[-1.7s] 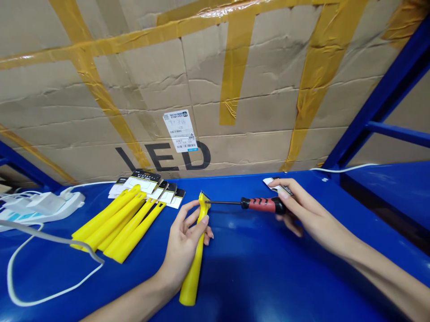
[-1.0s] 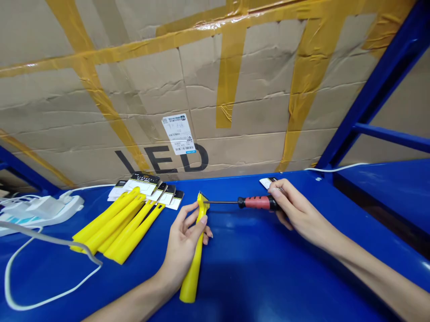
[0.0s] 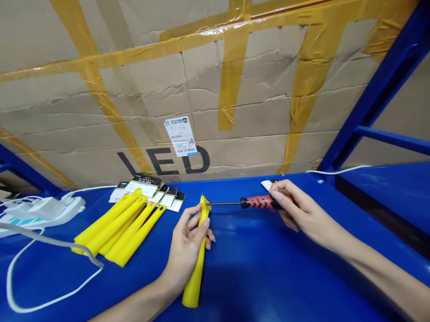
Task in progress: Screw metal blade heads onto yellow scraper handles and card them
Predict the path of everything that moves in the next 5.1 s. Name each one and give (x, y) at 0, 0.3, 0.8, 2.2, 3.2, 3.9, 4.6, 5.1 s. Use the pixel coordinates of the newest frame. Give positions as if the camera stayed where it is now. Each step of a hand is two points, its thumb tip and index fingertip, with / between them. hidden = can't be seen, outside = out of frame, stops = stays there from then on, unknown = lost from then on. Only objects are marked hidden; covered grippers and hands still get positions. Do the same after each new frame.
red and black screwdriver: (257, 202) (257, 200) (259, 201) (256, 210) (242, 214) (239, 221) stops
yellow scraper: (198, 250) (198, 252) (200, 253) (192, 244) (189, 238) (195, 229) (210, 195) (202, 192)
black and white packaging card: (272, 187) (272, 187) (272, 187) (272, 187) (272, 187) (277, 194) (263, 184) (251, 191)
left hand: (213, 217)/(203, 209) (214, 219)/(203, 210) (215, 220)/(204, 211) (210, 214)/(201, 205) (206, 210)/(197, 197) (212, 196)/(213, 197) (201, 190)/(201, 186) (192, 187)/(192, 181)
right hand: (274, 192)/(272, 196) (273, 195)/(270, 193) (273, 195)/(270, 193) (259, 201)/(258, 215) (243, 219)/(240, 214) (275, 197)/(277, 191) (265, 186)/(273, 192) (257, 186)/(259, 200)

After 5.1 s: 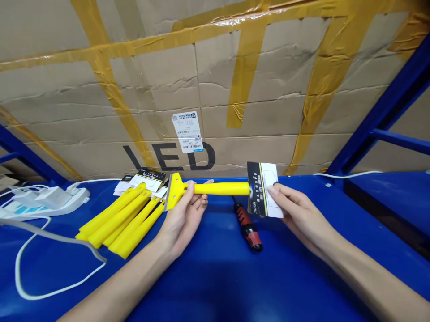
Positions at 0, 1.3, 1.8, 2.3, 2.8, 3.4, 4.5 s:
yellow scraper: (208, 189) (226, 201) (238, 200) (243, 216) (267, 254) (246, 232) (137, 195)
black and white packaging card: (264, 190) (250, 211) (253, 212) (252, 235) (240, 222) (266, 187) (171, 168)
left hand: (199, 184)/(198, 178) (213, 191)/(215, 190) (208, 190)/(208, 184) (212, 194)/(207, 185) (228, 205)/(233, 201) (249, 239)/(249, 212) (138, 200)/(144, 195)
right hand: (267, 185)/(267, 200) (245, 221)/(241, 200) (253, 217)/(244, 197) (256, 244)/(242, 225) (245, 226)/(234, 210) (264, 189)/(258, 181) (172, 163)/(179, 163)

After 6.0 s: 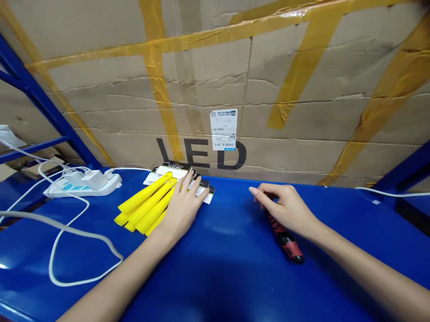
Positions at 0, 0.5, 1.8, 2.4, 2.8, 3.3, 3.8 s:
yellow scraper: (148, 191) (148, 191) (148, 191) (148, 191) (148, 191) (148, 191) (143, 181)
black and white packaging card: (172, 170) (172, 170) (172, 170) (172, 170) (172, 170) (172, 170) (172, 157)
left hand: (193, 198)/(208, 188) (229, 211)/(239, 208) (233, 212)/(238, 206) (233, 213)/(238, 207) (207, 186)/(207, 187) (156, 179)/(161, 174) (156, 174)/(161, 165)
right hand: (251, 189)/(263, 206) (275, 200)/(300, 216) (278, 200)/(293, 216) (285, 206)/(307, 222) (242, 212)/(263, 228) (188, 196)/(202, 207) (205, 174)/(208, 180)

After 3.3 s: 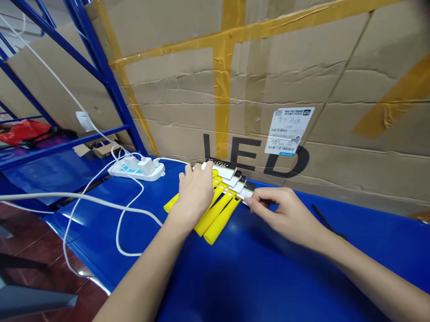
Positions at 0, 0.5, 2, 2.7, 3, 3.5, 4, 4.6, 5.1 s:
red and black screwdriver: (334, 233) (334, 233) (334, 233) (334, 233) (334, 233) (334, 233) (334, 233) (386, 250) outside
yellow scraper: (180, 195) (198, 175) (409, 238) outside outside (358, 210) (328, 215) (313, 212) (297, 229)
black and white packaging card: (220, 168) (224, 154) (401, 244) (354, 202) outside outside outside outside outside
left hand: (208, 175)/(210, 170) (210, 170)/(215, 161) (408, 286)/(405, 229) (378, 234)/(344, 194) outside/(395, 213) (352, 217)/(341, 208) (332, 221)/(318, 220) (333, 221)/(320, 210) (334, 225)/(328, 200)
right hand: (248, 200)/(264, 216) (265, 179)/(265, 185) outside/(411, 238) outside outside outside/(397, 223) outside (409, 261)/(396, 247) outside

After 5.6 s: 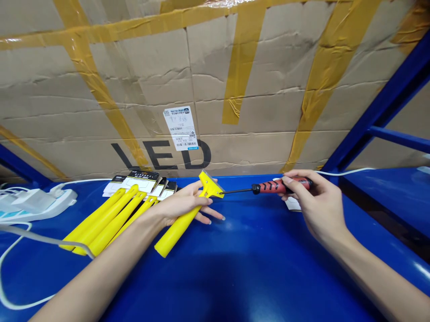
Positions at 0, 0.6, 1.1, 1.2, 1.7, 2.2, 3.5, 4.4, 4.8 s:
red and black screwdriver: (271, 187) (268, 191) (275, 194) (281, 194) (279, 193) (282, 191) stops
yellow scraper: (187, 217) (189, 218) (205, 231) (211, 235) (218, 232) (218, 237) stops
left hand: (218, 201)/(219, 188) (220, 200)/(220, 188) (230, 198)/(224, 189) (233, 201)/(227, 193) (231, 197)/(229, 195) (233, 204)/(228, 205) (232, 201)/(233, 200) (238, 203)/(232, 201) (236, 203)/(226, 200)
right hand: (281, 177)/(285, 177) (278, 178)/(282, 186) (284, 184)/(285, 183) (289, 188)/(290, 180) (292, 189)/(293, 177) (297, 184)/(296, 174) (295, 186)/(294, 178) (302, 185)/(311, 179) (298, 186)/(306, 180)

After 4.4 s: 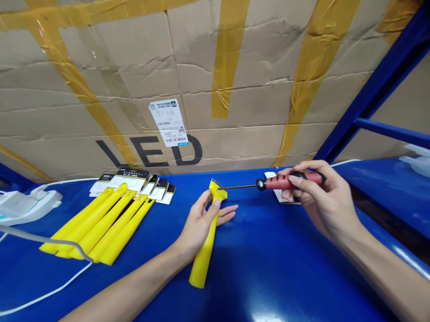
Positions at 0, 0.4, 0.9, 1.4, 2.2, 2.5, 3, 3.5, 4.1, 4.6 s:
red and black screwdriver: (277, 182) (274, 184) (269, 188) (270, 185) (272, 186) (272, 185) (272, 187) (268, 188) (268, 183) (270, 185)
left hand: (227, 197)/(222, 196) (225, 198)/(216, 195) (224, 196)/(212, 194) (226, 197)/(212, 192) (226, 200)/(212, 191) (226, 200)/(213, 191) (225, 199)/(211, 189) stops
right hand: (290, 177)/(298, 171) (285, 178)/(293, 172) (280, 187)/(280, 175) (284, 180)/(287, 163) (290, 177)/(283, 165) (288, 177)/(283, 161) (293, 177)/(284, 164) (287, 179)/(282, 166) stops

